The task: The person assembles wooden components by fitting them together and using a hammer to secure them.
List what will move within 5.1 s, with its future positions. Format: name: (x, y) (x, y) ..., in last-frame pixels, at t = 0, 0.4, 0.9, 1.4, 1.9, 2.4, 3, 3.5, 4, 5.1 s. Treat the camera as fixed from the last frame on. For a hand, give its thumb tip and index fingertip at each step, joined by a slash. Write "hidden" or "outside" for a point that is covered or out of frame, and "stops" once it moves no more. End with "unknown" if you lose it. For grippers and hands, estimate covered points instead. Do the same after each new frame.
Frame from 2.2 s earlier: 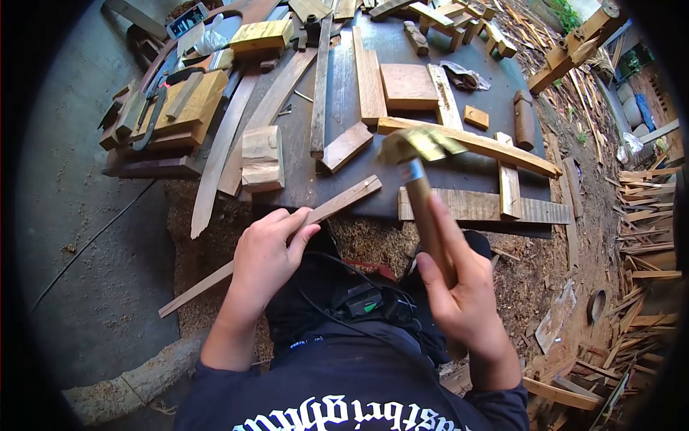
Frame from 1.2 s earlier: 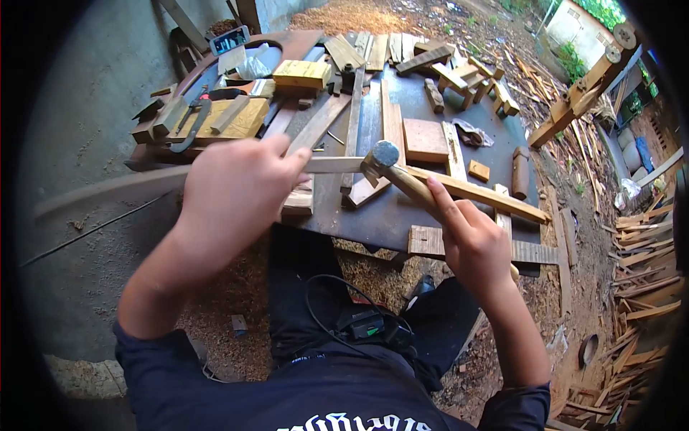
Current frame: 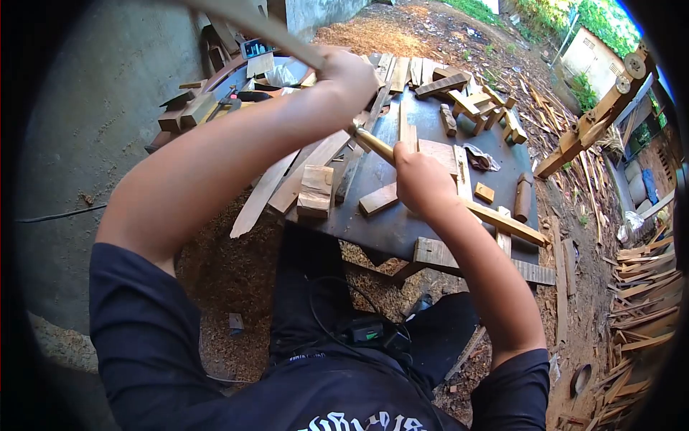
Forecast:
claw hammer with wooden handle: (396, 159) (390, 168) (385, 168) (388, 170) (478, 210) (549, 306) (540, 327) (513, 353) (466, 359) (467, 353)
long thin brown wooden strip: (312, 56) (235, 129) (307, 131) (303, 141) (335, 160) (328, 156) (408, 134) (430, 167) (457, 205) (474, 207)
left hand: (342, 94)/(342, 92) (317, 112)/(294, 114) (334, 120)/(336, 118) (336, 131)/(333, 128) (359, 161)/(363, 161) (359, 161)/(360, 158) (466, 151)/(456, 145) (523, 111)/(508, 111) (505, 121)/(494, 126) (457, 205)/(457, 191)
right hand: (406, 173)/(406, 162) (365, 162)/(379, 165) (365, 174)/(377, 175) (369, 171)/(381, 175) (462, 203)/(468, 211) (546, 298)/(544, 299) (535, 322)/(533, 323) (502, 349)/(504, 351) (459, 352)/(459, 356) (461, 348)/(460, 351)

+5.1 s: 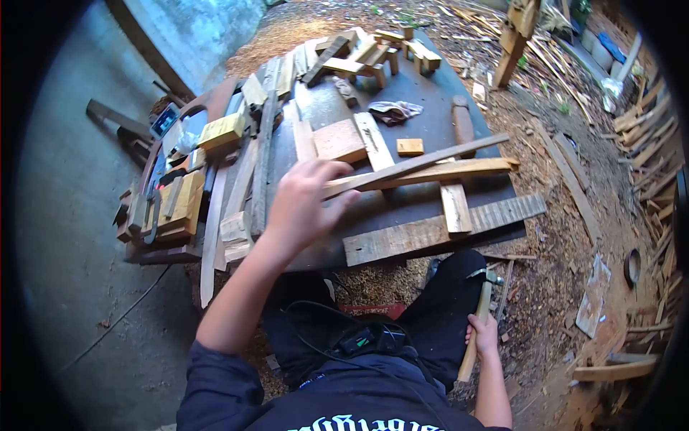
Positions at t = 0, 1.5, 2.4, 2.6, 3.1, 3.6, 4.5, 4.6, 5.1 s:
long thin brown wooden strip: (404, 169) (343, 114) stops
short flat pale wooden piece: (453, 198) (453, 198) (450, 189) (447, 180) (443, 187) (443, 188) (425, 179) (423, 179) (447, 240)
left hand: (352, 193)/(346, 176) (431, 249)/(425, 216) (456, 245)/(464, 205) (458, 233)/(453, 215) (455, 240)/(456, 219) (454, 236)/(451, 234) (419, 211)/(422, 197) (415, 206)/(417, 191) (413, 248)/(416, 227)

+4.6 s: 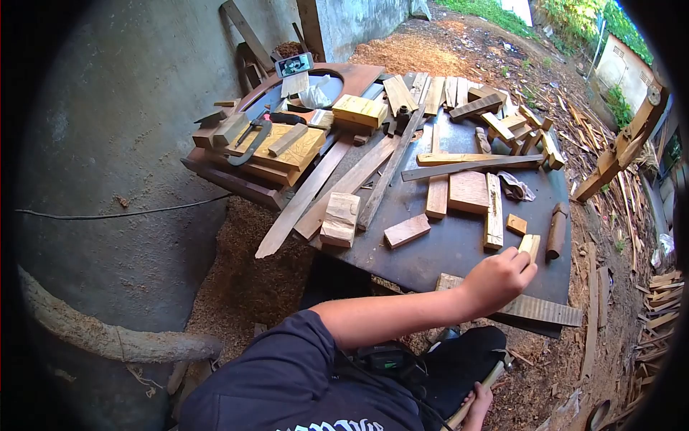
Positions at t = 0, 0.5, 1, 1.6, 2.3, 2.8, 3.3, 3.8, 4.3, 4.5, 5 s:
short flat pale wooden piece: (525, 260) (529, 314) (520, 321) (516, 321) (515, 322) (512, 307) (509, 306) stops
left hand: (518, 278)/(526, 268) (518, 310)/(525, 296) (515, 314)/(519, 301) (511, 316)/(517, 304) (510, 316)/(515, 304) (504, 297)/(506, 287) stops

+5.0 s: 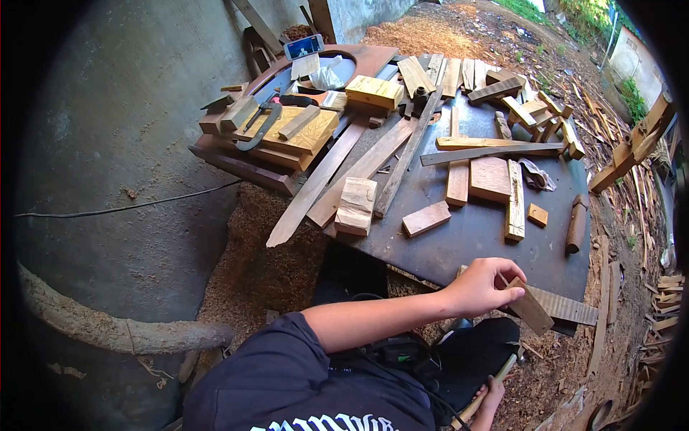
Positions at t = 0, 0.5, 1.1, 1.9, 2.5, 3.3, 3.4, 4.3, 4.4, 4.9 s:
short flat pale wooden piece: (527, 305) (527, 305) (528, 306) (528, 305) (528, 305) (526, 334) (526, 330) (531, 310) stops
left hand: (523, 292)/(523, 283) (521, 291)/(522, 282) (521, 292)/(522, 282) (521, 287)/(520, 282) (521, 288)/(520, 283) (524, 317)/(525, 310) (524, 318)/(525, 309) (528, 291)/(527, 287) stops

